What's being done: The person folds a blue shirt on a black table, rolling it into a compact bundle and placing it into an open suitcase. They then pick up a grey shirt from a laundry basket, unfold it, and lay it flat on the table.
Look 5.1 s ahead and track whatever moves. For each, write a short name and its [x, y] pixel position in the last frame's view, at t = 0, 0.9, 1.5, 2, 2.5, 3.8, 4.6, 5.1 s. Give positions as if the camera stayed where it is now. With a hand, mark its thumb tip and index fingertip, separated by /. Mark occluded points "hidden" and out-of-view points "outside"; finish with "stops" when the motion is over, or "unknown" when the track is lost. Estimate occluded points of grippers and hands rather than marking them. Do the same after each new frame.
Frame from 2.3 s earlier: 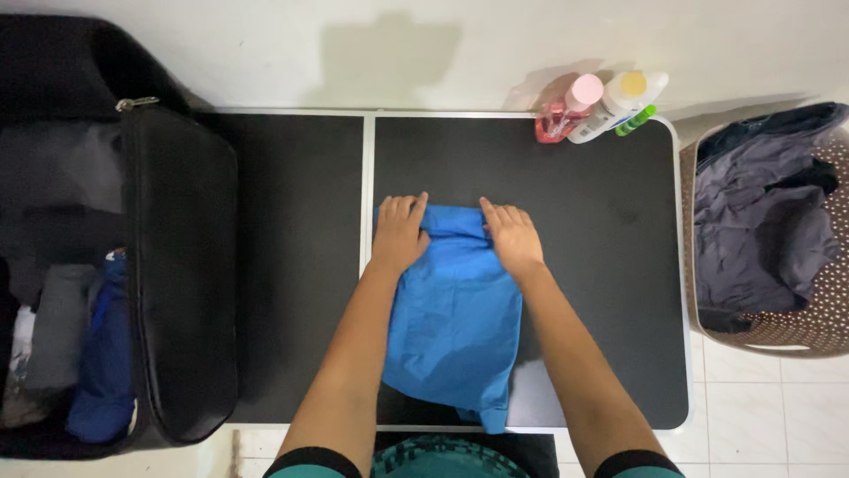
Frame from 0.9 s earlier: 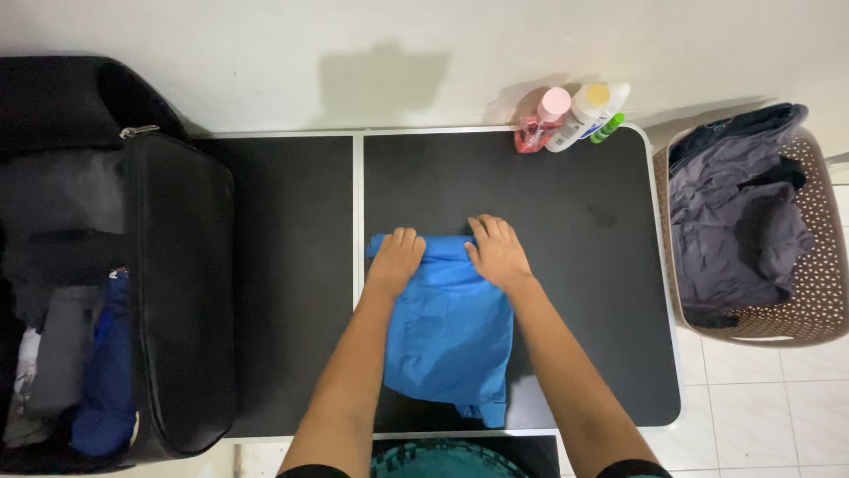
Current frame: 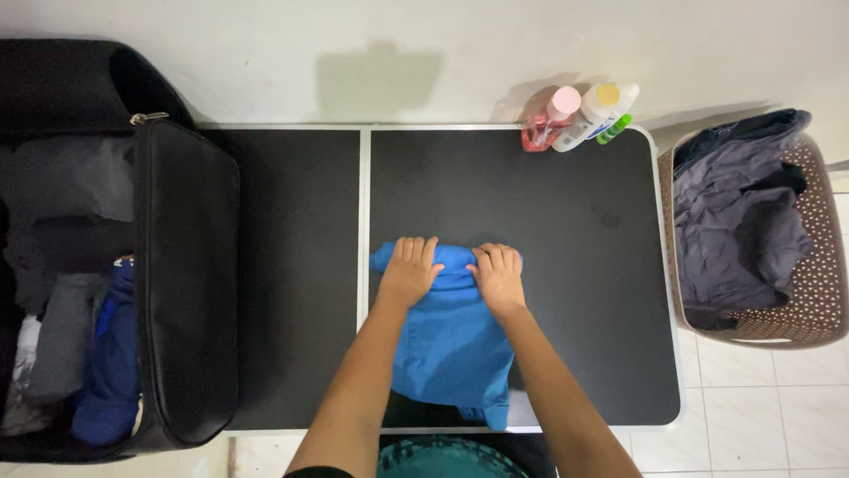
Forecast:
bright blue shirt: [451, 329] [451, 322] [453, 321] [455, 322] [454, 322] [450, 293] [449, 302] [449, 306]
left hand: [443, 268]/[432, 237] [431, 269]/[431, 227] [426, 273]/[439, 247] [443, 299]/[440, 266] [455, 272]/[445, 258] [437, 267]/[441, 246] [449, 265]/[440, 261] [450, 299]/[438, 276]
right hand: [467, 267]/[475, 249] [456, 265]/[455, 247] [459, 276]/[460, 250] [457, 271]/[465, 256] [456, 279]/[465, 257] [457, 281]/[464, 258] [450, 284]/[465, 260] [456, 274]/[464, 275]

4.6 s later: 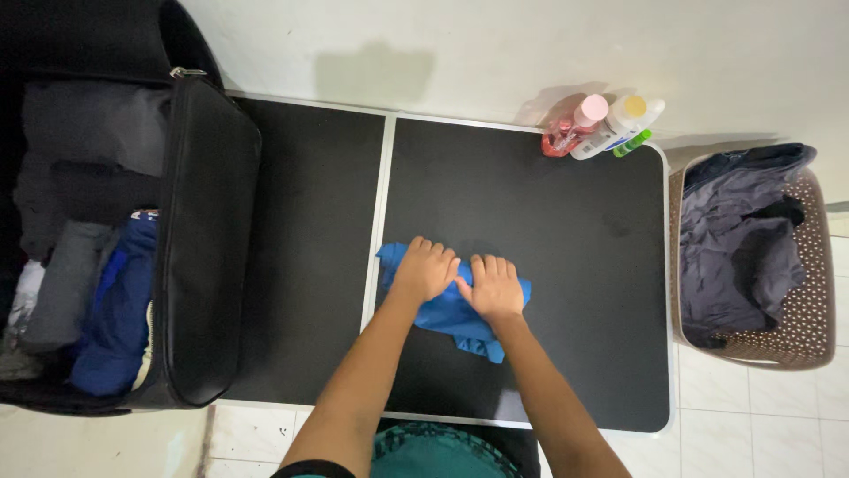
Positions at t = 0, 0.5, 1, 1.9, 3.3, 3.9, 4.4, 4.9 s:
bright blue shirt: [454, 297] [454, 301] [445, 311] [442, 329] [428, 380] [426, 394] [417, 421] [379, 457]
left hand: [458, 261]/[449, 256] [456, 295]/[447, 271] [436, 320]/[441, 266] [427, 351]/[434, 316] [414, 379]/[423, 359] [416, 412]/[425, 373] [412, 429]/[417, 411] outside/[386, 432]
right hand: [457, 280]/[474, 257] [464, 270]/[470, 272] [453, 303]/[468, 285] [456, 347]/[462, 313] [433, 417]/[458, 368] [441, 420]/[451, 384] [441, 460]/[447, 413] outside/[413, 446]

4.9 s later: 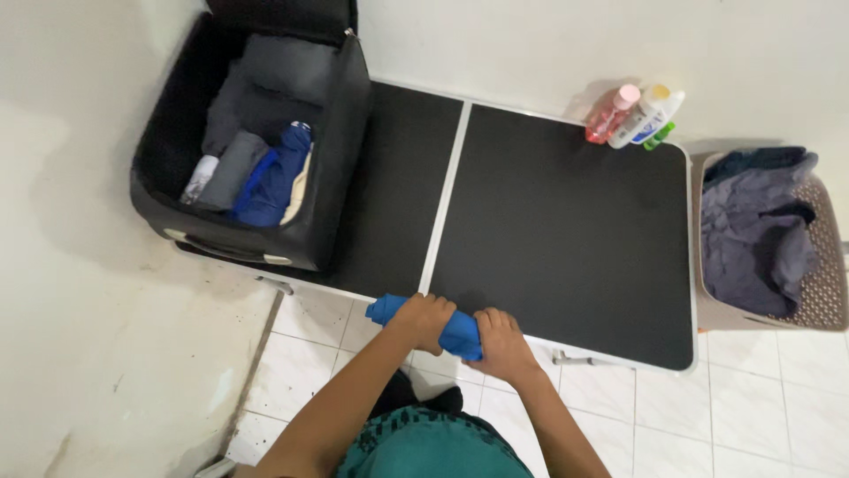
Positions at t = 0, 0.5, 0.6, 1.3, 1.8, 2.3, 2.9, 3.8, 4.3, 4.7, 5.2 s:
bright blue shirt: [440, 328] [359, 263] [328, 247] [177, 137] [185, 144] [210, 156] [211, 166] [213, 168] [224, 155] stops
left hand: [433, 351]/[447, 314] [347, 281]/[350, 240] [317, 266]/[318, 221] [180, 161]/[143, 110] [182, 177]/[165, 143] [224, 190]/[187, 172] [203, 215]/[195, 145] [216, 182]/[210, 138] [249, 188]/[239, 152] [292, 248]/[279, 199] [321, 298]/[332, 260]
right hand: [467, 360]/[475, 314] [390, 299]/[398, 251] [360, 276]/[367, 230] [230, 144]/[195, 103] [208, 116]/[183, 109] [230, 136]/[186, 108] [209, 127]/[209, 103] [228, 138]/[234, 104] [280, 173]/[292, 140] [365, 256]/[387, 226] [421, 346]/[447, 321]

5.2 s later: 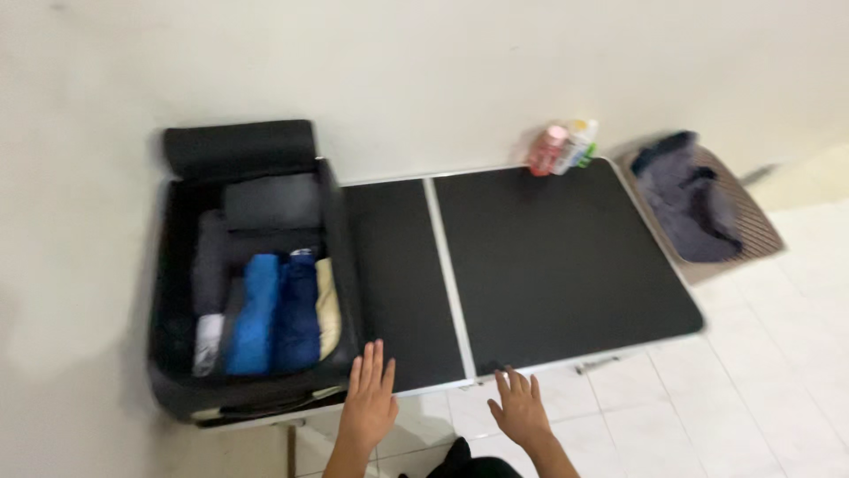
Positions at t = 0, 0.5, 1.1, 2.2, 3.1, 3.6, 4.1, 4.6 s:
left hand: [394, 396]/[390, 357] [434, 391]/[431, 363] [562, 386]/[552, 364] [615, 296]/[605, 279] [652, 281]/[637, 263] [641, 269]/[628, 251] [677, 262]/[662, 243] [684, 262]/[668, 244]
right hand: [490, 403]/[500, 370] [544, 408]/[554, 379] [644, 396]/[646, 371] [668, 313]/[666, 294] [686, 285]/[681, 266] [677, 275]/[673, 256] [701, 267]/[695, 247] [705, 261]/[696, 248]

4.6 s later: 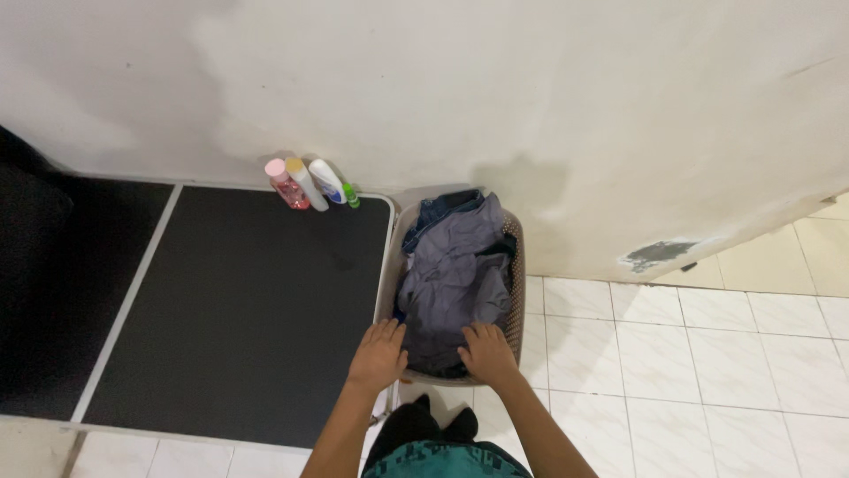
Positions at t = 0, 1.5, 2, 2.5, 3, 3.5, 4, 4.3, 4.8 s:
grey shirt: [454, 281] [437, 296] [443, 332] [448, 343] [441, 345] [377, 361] [305, 403] [294, 430] [236, 437]
left hand: [403, 352]/[399, 323] [420, 347]/[435, 325] [432, 377]/[442, 344] [420, 355]/[418, 330] [422, 399]/[435, 315] [356, 407]/[366, 352] [306, 403]/[307, 353] [284, 442]/[284, 390] [221, 432]/[228, 387]
right hand: [461, 350]/[466, 328] [453, 360]/[451, 294] [446, 357]/[440, 334] [475, 398]/[485, 311] [446, 364]/[452, 323] [405, 371]/[413, 340] [326, 430]/[321, 374] [311, 435]/[323, 402] [266, 431]/[276, 395]

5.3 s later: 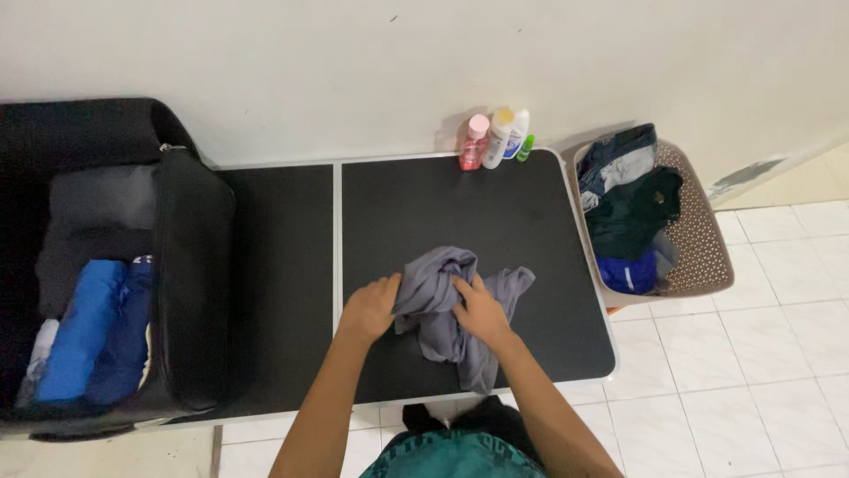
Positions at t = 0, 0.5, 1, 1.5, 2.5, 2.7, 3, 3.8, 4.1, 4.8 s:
grey shirt: [451, 308] [433, 272] [427, 262] [423, 239] [424, 249] [420, 256] [417, 263] [422, 261] [418, 268] [419, 270]
left hand: [391, 313]/[395, 276] [347, 273]/[340, 243] [405, 313]/[411, 299] [399, 281]/[394, 250] [407, 292]/[412, 271] [380, 285]/[383, 276] [402, 284]/[401, 271] [399, 275]/[402, 265] [418, 288]/[405, 257] [408, 294]/[409, 263]
right hand: [456, 307]/[452, 277] [469, 262]/[484, 242] [469, 299]/[466, 285] [496, 236]/[492, 211] [457, 274]/[451, 267] [464, 277]/[462, 271] [477, 252]/[482, 236] [457, 247]/[465, 245] [427, 284]/[429, 262] [429, 292]/[425, 277]

